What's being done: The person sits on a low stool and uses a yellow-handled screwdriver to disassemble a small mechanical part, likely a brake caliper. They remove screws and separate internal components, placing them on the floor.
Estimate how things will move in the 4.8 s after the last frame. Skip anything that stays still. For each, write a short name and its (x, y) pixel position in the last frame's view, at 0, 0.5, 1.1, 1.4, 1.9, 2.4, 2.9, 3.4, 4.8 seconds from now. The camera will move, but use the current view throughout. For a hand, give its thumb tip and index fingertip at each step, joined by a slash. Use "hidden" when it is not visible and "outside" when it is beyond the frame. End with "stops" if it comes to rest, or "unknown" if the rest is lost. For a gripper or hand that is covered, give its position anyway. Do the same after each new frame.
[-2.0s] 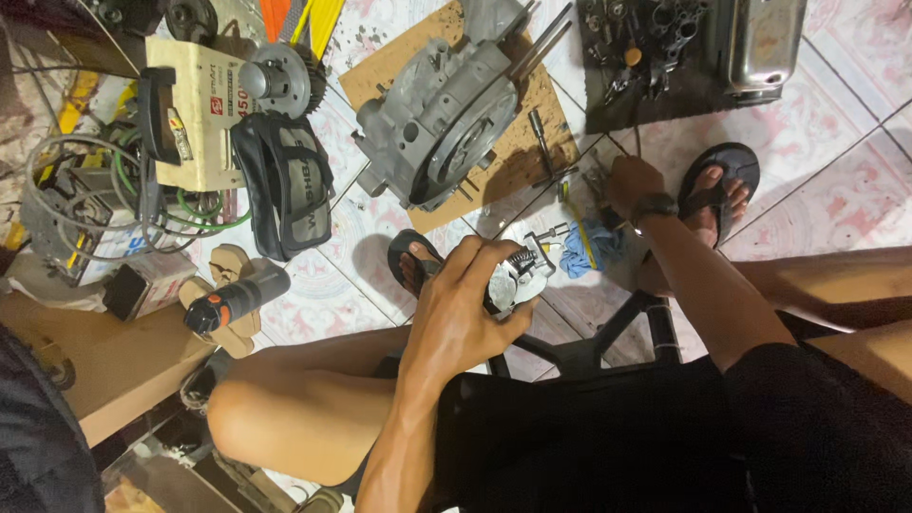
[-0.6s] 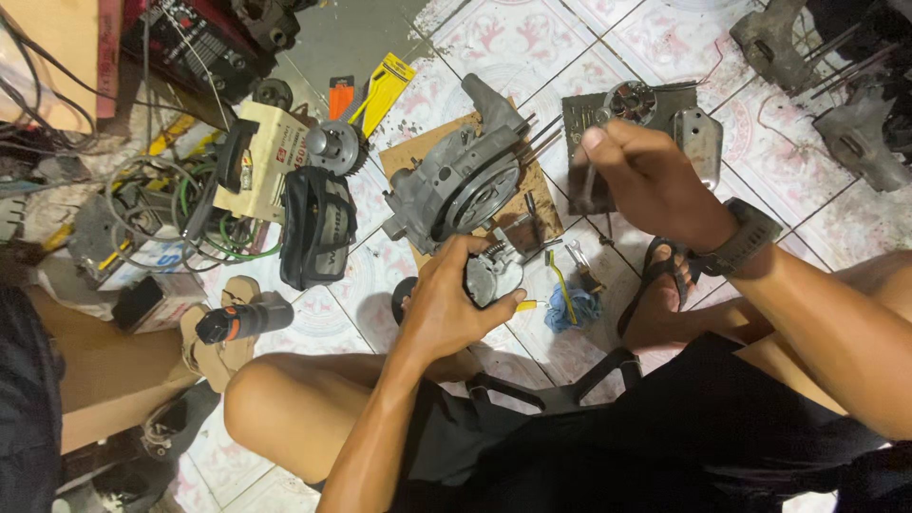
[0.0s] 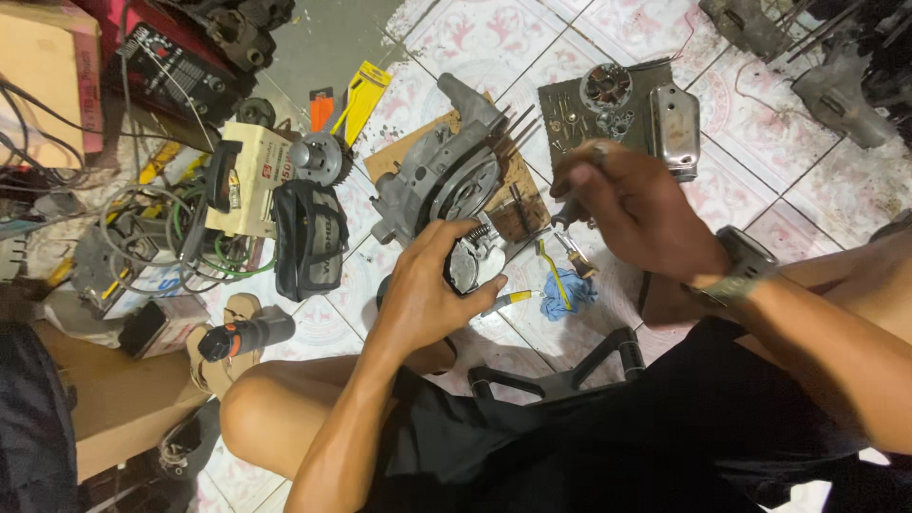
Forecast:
round grey metal housing with spring: (475, 261) (453, 259) (463, 247) (465, 249) (470, 258) (468, 255) (487, 269) (493, 268) (470, 259)
silver wrench: (581, 185) (541, 193) (541, 212) (540, 212) (525, 215) (521, 218) (538, 208) (536, 214) (523, 227)
left hand: (495, 288)/(478, 227) (480, 277)/(449, 215) (486, 270)/(465, 202) (485, 268)/(469, 212) (478, 264)/(476, 223) (487, 279)/(474, 218) (495, 297)/(496, 233) (499, 292)/(503, 236) (476, 269)/(477, 223)
right hand: (571, 173)/(557, 200) (546, 183)/(524, 190) (538, 222)/(519, 206) (537, 222)/(519, 205) (532, 229)/(512, 210) (523, 230)/(503, 215) (528, 210)/(522, 207) (530, 182)/(541, 222) (520, 230)/(504, 217)

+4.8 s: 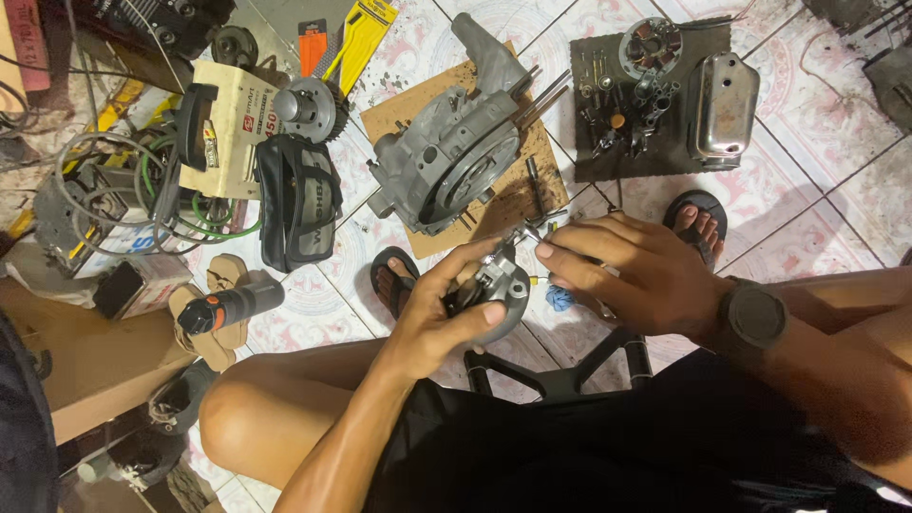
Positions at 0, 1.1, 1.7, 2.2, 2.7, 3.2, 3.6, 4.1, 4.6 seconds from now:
round grey metal housing with spring: (494, 294) (513, 305) (493, 289) (493, 296) (507, 306) (518, 311) (502, 298) stops
silver wrench: (569, 272) (590, 220) (593, 281) (568, 278) (587, 251) (581, 233) (630, 207) (582, 271) (573, 271)
left hand: (503, 312)/(505, 245) (518, 333)/(527, 270) (516, 322)/(505, 244) (505, 310)/(507, 249) (524, 337)/(520, 258) (524, 338)/(535, 274) (527, 326)/(516, 248) (505, 306)/(510, 249) (498, 307)/(512, 256)
right hand: (562, 273)/(545, 258) (598, 186)/(596, 233) (577, 281)/(559, 262) (558, 276)/(538, 258) (574, 257)/(562, 249) (583, 198)/(573, 243) (614, 206)/(602, 206) (563, 273)/(555, 257) (556, 274)/(549, 251)

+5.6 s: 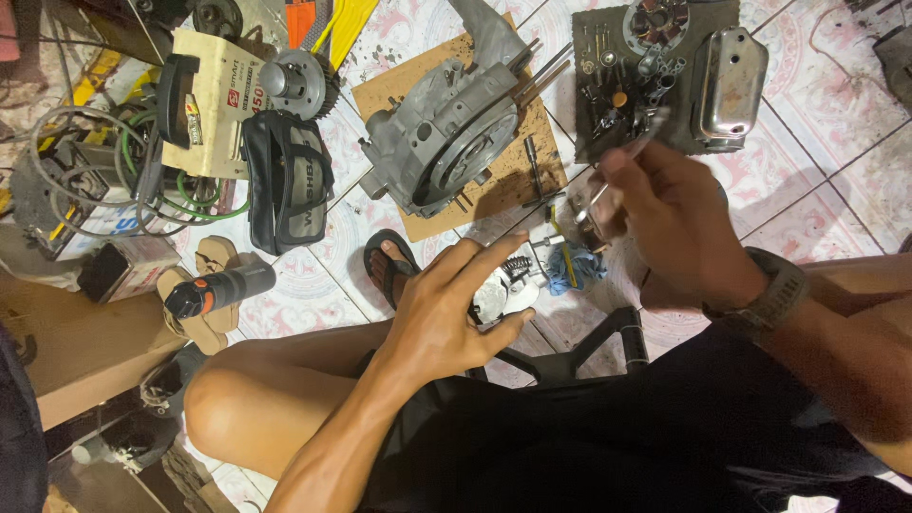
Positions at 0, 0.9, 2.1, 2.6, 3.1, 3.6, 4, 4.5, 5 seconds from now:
round grey metal housing with spring: (506, 289) (489, 278) (504, 287) (489, 271) (483, 275) (496, 275) (509, 292) (503, 280) (486, 269)
silver wrench: (617, 168) (572, 256) (617, 167) (577, 251) (561, 248) (582, 242) (598, 202) (615, 174) (580, 249)
left hand: (526, 313)/(519, 235) (493, 290)/(505, 230) (527, 315)/(516, 233) (513, 292)/(503, 223) (481, 272)/(500, 225) (520, 305)/(507, 224) (530, 316)/(519, 236) (524, 308)/(506, 230) (509, 290)/(494, 223)
right hand: (616, 163)/(599, 185) (556, 254)/(547, 233) (610, 156)/(604, 192) (558, 250)/(549, 230) (545, 253)/(540, 227) (554, 252)/(554, 228) (584, 207)/(604, 243) (625, 159)/(611, 187) (571, 247)/(550, 225)

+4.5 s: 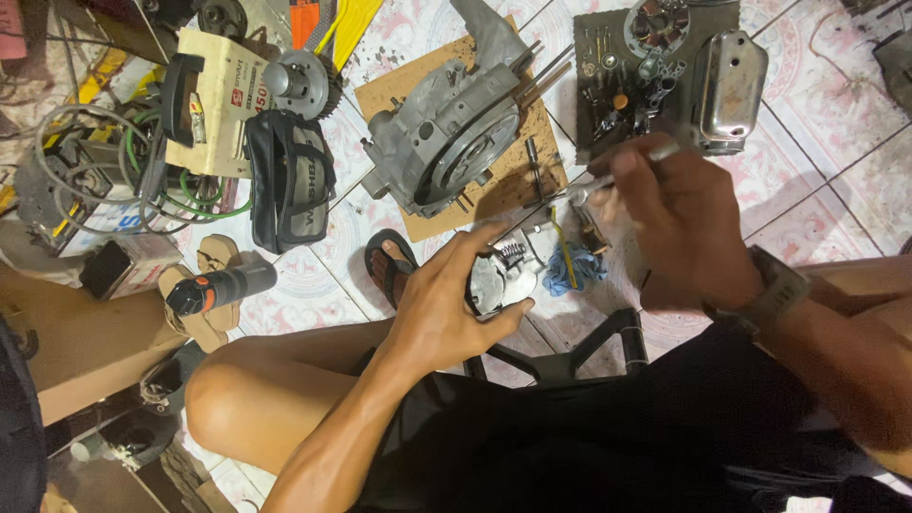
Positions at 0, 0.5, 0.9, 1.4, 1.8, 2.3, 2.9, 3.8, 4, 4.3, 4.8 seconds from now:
round grey metal housing with spring: (503, 278) (487, 267) (487, 271) (487, 273) (507, 283) (509, 288) (488, 268) (492, 273) (504, 281) (512, 291) (495, 272)
silver wrench: (616, 174) (580, 247) (566, 245) (568, 248) (602, 211) (605, 183) (598, 250) (577, 250) (587, 236) (595, 194) (574, 196)
left hand: (524, 306)/(506, 229) (509, 288)/(495, 222) (494, 283)/(502, 227) (487, 280)/(499, 228) (530, 313)/(518, 231) (530, 305)/(524, 236) (513, 292)/(498, 223) (507, 300)/(508, 231) (529, 312)/(516, 229) (532, 315)/(529, 241) (524, 300)/(501, 221)
right hand: (625, 159)/(612, 186) (571, 245)/(550, 223) (549, 252)/(541, 224) (547, 255)/(543, 220) (582, 215)/(572, 235) (601, 179)/(585, 180) (578, 248)/(561, 227) (552, 254)/(550, 224) (569, 240)/(558, 224) (582, 196)/(585, 229) (566, 204)/(582, 234)

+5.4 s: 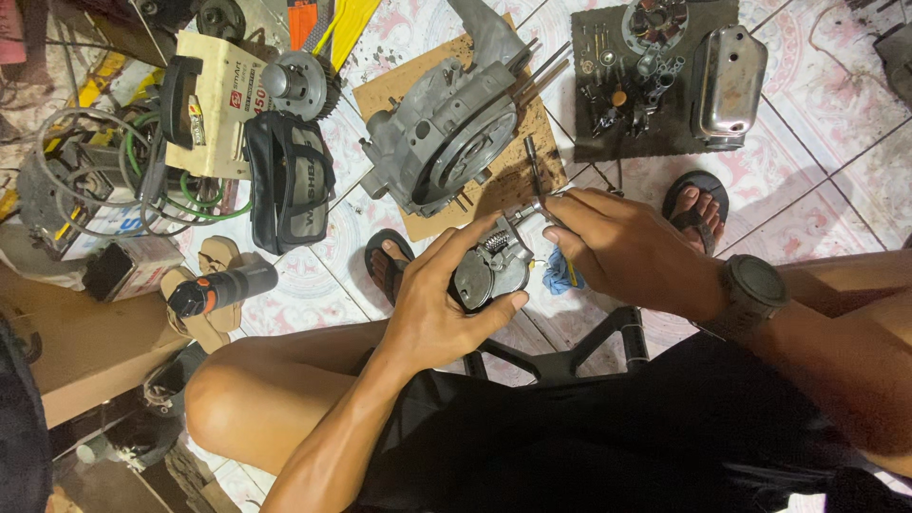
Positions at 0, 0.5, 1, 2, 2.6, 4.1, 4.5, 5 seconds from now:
round grey metal housing with spring: (490, 268) (492, 269) (484, 263) (521, 293) (481, 255) (454, 245) (452, 225) (423, 228)
silver wrench: (570, 221) (569, 222) (555, 226) (581, 213) (560, 232) (546, 208) (550, 126) (519, 164)
left hand: (520, 295)/(496, 216) (520, 301)/(499, 221) (514, 287)/(486, 211) (538, 310)/(536, 246) (505, 268)/(485, 198) (474, 279)/(470, 191) (474, 264)/(453, 184) (464, 255)/(434, 187)
right hand: (557, 231)/(547, 209) (554, 230)/(541, 207) (553, 238)/(541, 196) (578, 186)/(563, 154) (557, 243)/(550, 232) (531, 214)/(523, 180) (539, 91)/outside (517, 154)/(491, 128)

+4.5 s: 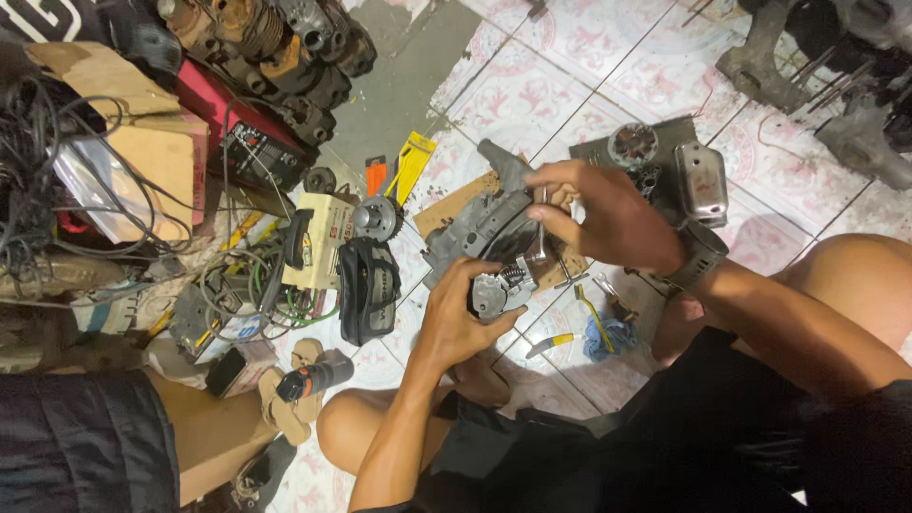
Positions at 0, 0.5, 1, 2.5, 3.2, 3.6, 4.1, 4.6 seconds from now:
round grey metal housing with spring: (499, 289) (481, 293) (463, 282) (466, 289) (489, 294) (513, 309) (489, 300) (480, 291)
silver wrench: (543, 228) (534, 250) (521, 261) (526, 265) (540, 257) (554, 246) (544, 266) (530, 273)
left hand: (515, 313)/(497, 265) (508, 308)/(486, 268) (486, 292)/(458, 257) (487, 299)/(462, 265) (506, 312)/(492, 272) (523, 326)/(518, 288) (506, 312)/(489, 278) (501, 302)/(478, 268)
right hand: (536, 213)/(523, 176) (533, 245)/(516, 232) (528, 278)/(513, 260) (533, 276)/(528, 265) (555, 268)/(543, 257) (555, 229)/(547, 196) (536, 272)/(530, 261) (535, 290)/(545, 290)

